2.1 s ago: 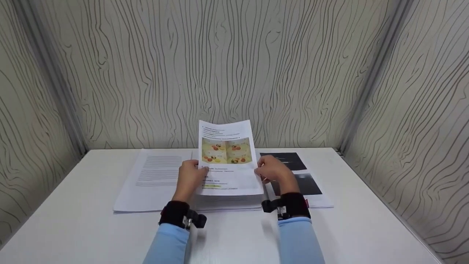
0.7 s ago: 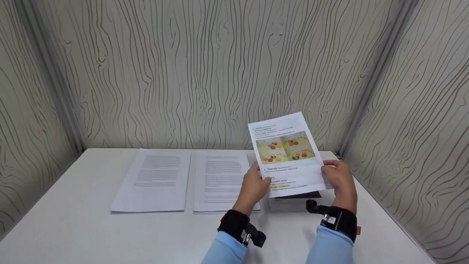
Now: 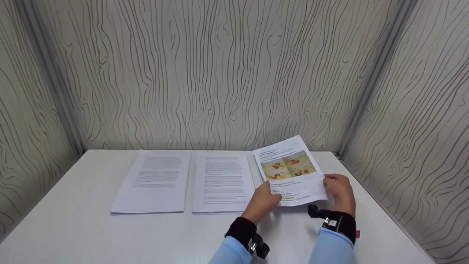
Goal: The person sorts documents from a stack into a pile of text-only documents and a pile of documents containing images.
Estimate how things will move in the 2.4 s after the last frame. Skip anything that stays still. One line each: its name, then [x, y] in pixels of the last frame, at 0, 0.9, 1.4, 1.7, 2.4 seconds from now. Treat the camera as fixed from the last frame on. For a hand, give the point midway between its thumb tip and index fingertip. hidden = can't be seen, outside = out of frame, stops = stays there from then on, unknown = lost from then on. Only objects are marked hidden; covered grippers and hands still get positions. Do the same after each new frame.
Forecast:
sheet with yellow picture: [289, 172] [288, 181] stops
left hand: [284, 195] [285, 199] [284, 199] [281, 200] [277, 182]
right hand: [331, 185] [329, 192] [328, 194] [327, 194] [331, 166]

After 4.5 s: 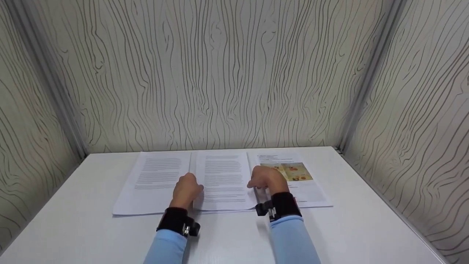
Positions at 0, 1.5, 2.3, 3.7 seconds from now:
left hand: [205, 194] [207, 189] [208, 188] [206, 181]
right hand: [257, 193] [258, 190] [267, 189] [256, 183]

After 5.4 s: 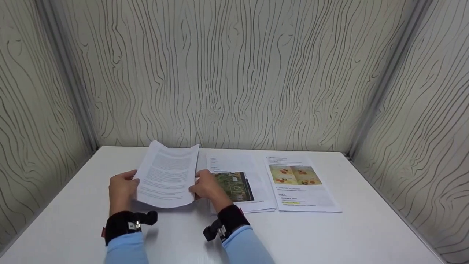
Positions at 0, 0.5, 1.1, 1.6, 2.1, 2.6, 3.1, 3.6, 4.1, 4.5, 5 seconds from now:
sheet with green picture: [235, 182] [235, 182] [235, 182] [235, 182] [235, 182] [235, 182] [234, 182] [230, 181] [231, 180] [233, 180] [237, 168]
left hand: [143, 184] [143, 187] [141, 190] [140, 185] [155, 158] [216, 178] [214, 184] [214, 187] [215, 180] [214, 182] [216, 179]
right hand: [199, 189] [201, 197] [200, 202] [203, 197] [237, 173] [277, 185] [271, 193] [264, 196] [264, 191] [264, 187] [272, 179]

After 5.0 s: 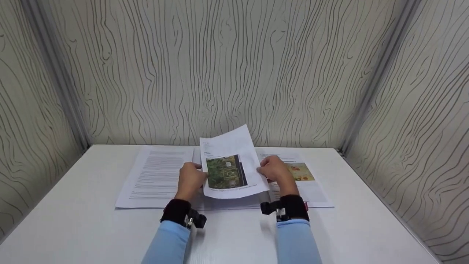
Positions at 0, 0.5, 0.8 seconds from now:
sheet with green picture: [230, 165] [241, 148] [263, 142]
left hand: [209, 177] [223, 160] [244, 160]
right hand: [265, 175] [283, 158] [306, 155]

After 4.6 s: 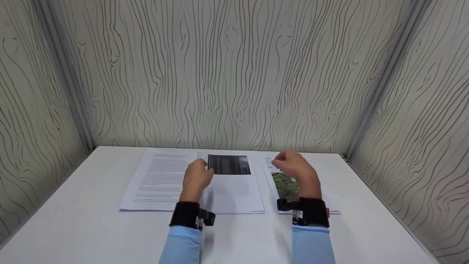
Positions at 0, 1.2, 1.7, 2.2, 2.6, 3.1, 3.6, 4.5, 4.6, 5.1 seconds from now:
sheet with dark picture: [231, 182] [231, 182] [230, 182] [230, 181] [229, 181] [230, 183] [233, 168] [255, 156] [262, 155] [281, 164]
left hand: [215, 173] [211, 191] [213, 190] [213, 189] [212, 187] [210, 182] [211, 175] [236, 167] [242, 168] [263, 180]
right hand: [280, 168] [260, 199] [261, 199] [258, 196] [262, 195] [262, 195] [268, 186] [292, 171] [298, 173] [319, 180]

